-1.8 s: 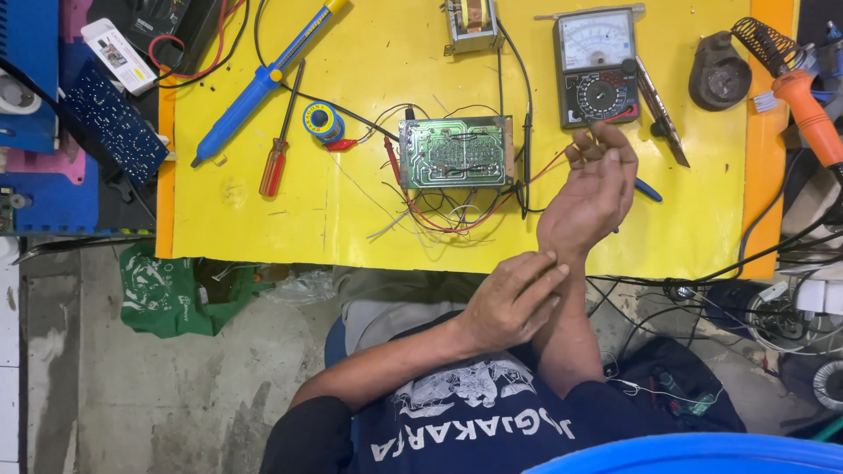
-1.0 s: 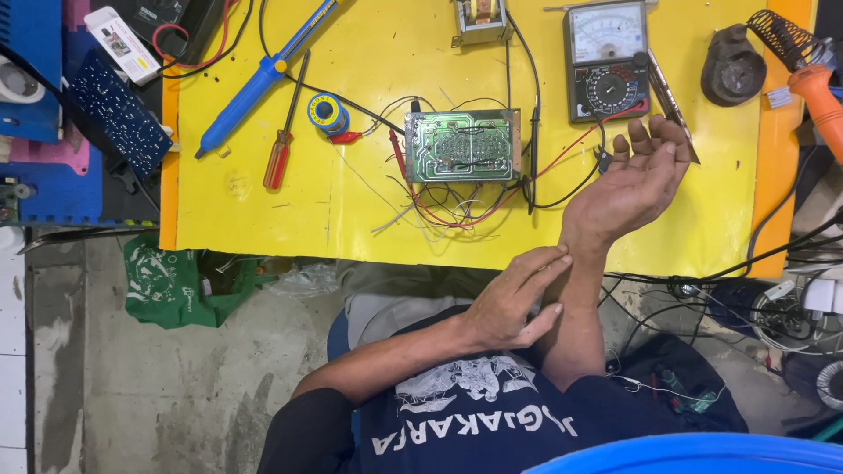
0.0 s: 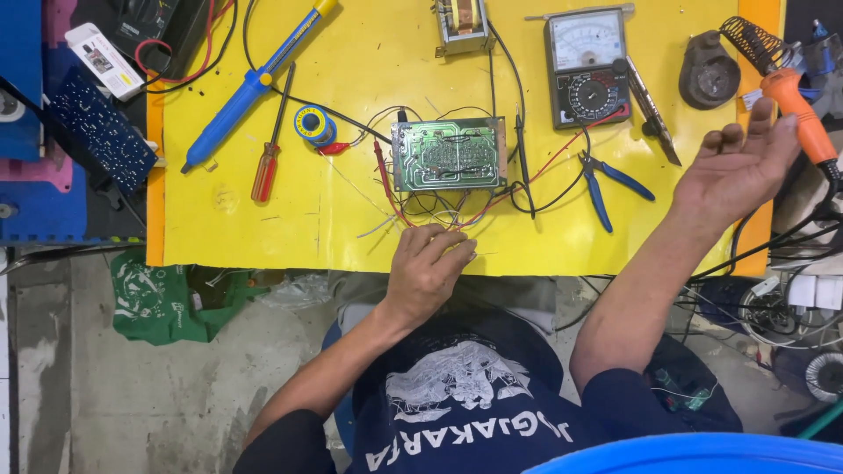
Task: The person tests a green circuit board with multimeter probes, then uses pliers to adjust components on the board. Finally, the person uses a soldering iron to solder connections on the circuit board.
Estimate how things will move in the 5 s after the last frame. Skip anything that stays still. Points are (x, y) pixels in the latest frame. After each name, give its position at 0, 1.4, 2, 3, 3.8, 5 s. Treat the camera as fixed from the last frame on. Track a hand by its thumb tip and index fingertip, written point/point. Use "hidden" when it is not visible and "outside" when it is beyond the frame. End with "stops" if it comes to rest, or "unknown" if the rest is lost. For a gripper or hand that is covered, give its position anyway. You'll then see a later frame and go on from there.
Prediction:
orange soldering iron: (786, 96) (519, 103) (508, 89) (511, 97) (599, 149) (583, 153)
green circuit board: (449, 154) (455, 152) (451, 152) (451, 155) (449, 177) (450, 185)
left hand: (468, 252)/(467, 242) (460, 135)/(463, 130) (461, 133)/(458, 124) (451, 155)/(449, 155) (455, 192)/(451, 194) (460, 202)/(454, 205)
right hand: (788, 123)/(783, 109) (488, 143)/(503, 105) (473, 134)/(491, 89) (476, 142)/(499, 104) (624, 141)/(602, 134) (600, 144)/(590, 142)

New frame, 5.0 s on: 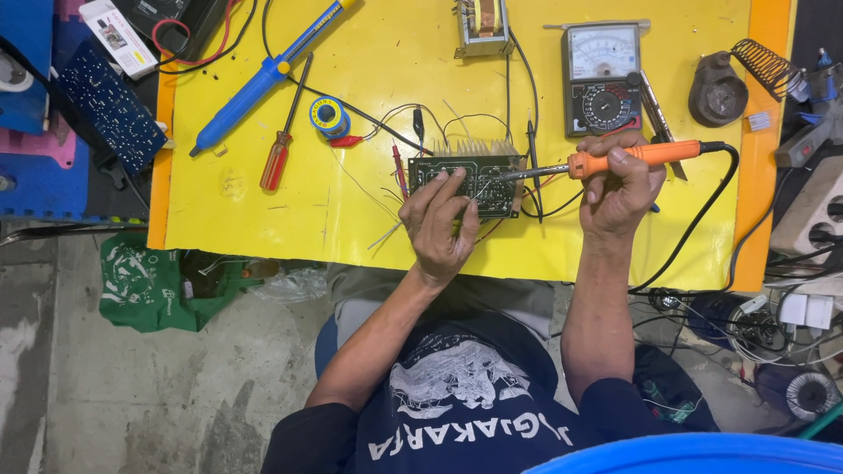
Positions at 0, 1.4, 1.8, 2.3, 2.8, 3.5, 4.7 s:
right hand: (617, 154)/(606, 151) (612, 159)/(597, 161) (614, 159)/(599, 160) (615, 160)/(599, 161) (612, 160)/(597, 162) (611, 159)/(596, 162) (630, 164)/(615, 158)

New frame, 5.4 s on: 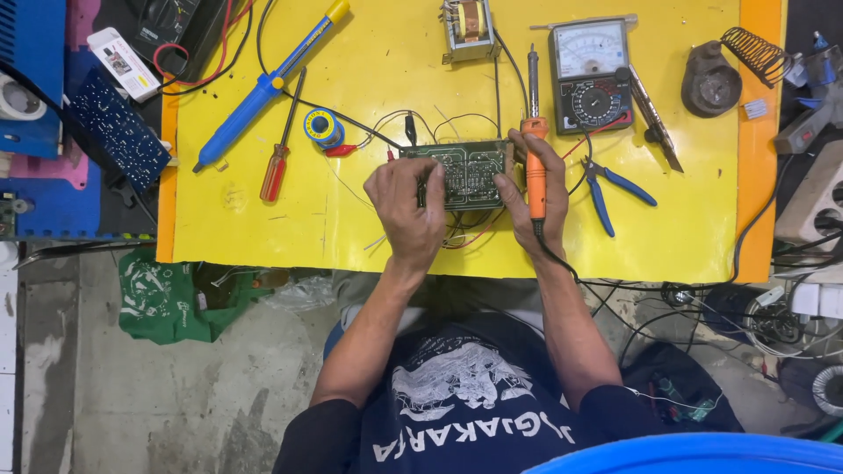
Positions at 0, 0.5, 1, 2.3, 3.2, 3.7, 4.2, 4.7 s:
orange soldering iron: (535, 141) (534, 137) (534, 138) (533, 150) (535, 152) (550, 200) (533, 245) (530, 243)
left hand: (434, 169)/(438, 162) (464, 160)/(469, 156) (472, 156)/(473, 160) (467, 167)/(458, 138) (473, 167)/(461, 144) stops
right hand: (496, 175)/(528, 135) (496, 171)/(527, 131) (497, 172)/(525, 134) (497, 182)/(525, 148) (496, 183)/(526, 151) (529, 229)/(538, 200) (529, 261)/(519, 249) (526, 259)/(516, 245)

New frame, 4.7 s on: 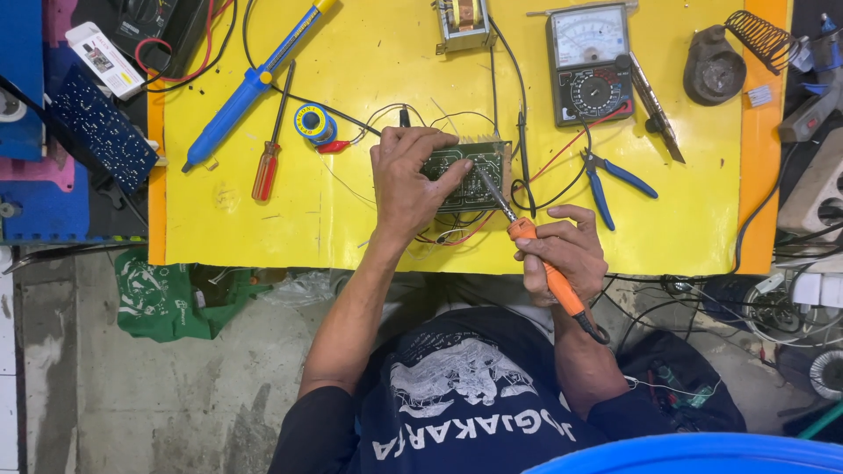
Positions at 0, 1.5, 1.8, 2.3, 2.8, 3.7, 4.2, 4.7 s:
orange soldering iron: (529, 241) (530, 241) (540, 237) (530, 241) (526, 244) (525, 244) (549, 239) (597, 221)
right hand: (526, 257)/(515, 243) (530, 258)/(519, 242) (539, 252)/(528, 236) (529, 257)/(517, 241) (526, 258)/(515, 244) (524, 260)/(514, 244) (557, 252)/(542, 237) (602, 230)/(600, 218)

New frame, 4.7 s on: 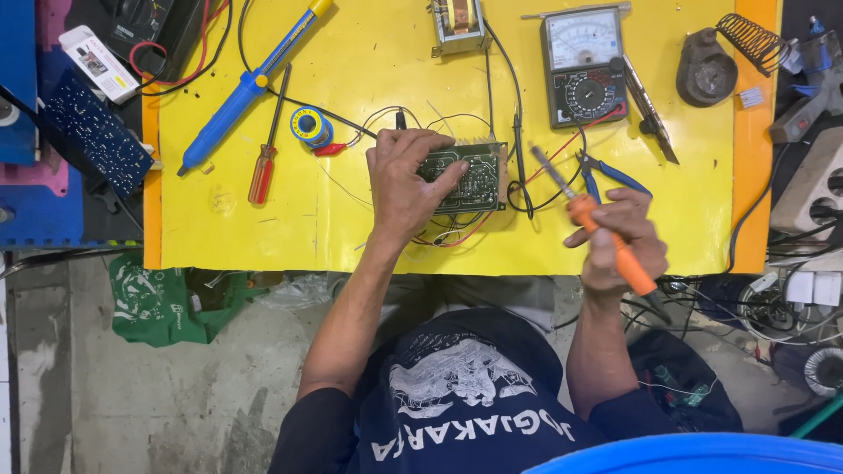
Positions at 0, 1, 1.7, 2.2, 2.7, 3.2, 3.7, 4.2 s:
orange soldering iron: (591, 221) (532, 236) (534, 236) (609, 219) (796, 142) (800, 86) (788, 94) (788, 94)
left hand: (463, 163)/(450, 145) (464, 163)/(450, 146) (464, 163)/(450, 146) (464, 165)/(449, 146) (462, 166)/(449, 144) (463, 166)/(449, 144) (464, 166)/(451, 147) (447, 157)/(445, 140)
right hand: (596, 230)/(595, 218) (536, 246)/(532, 234) (538, 247)/(535, 235) (620, 229)/(615, 217) (813, 146)/(808, 135) (823, 81)/(796, 82) (513, 215)/(551, 135) (469, 219)/(495, 142)

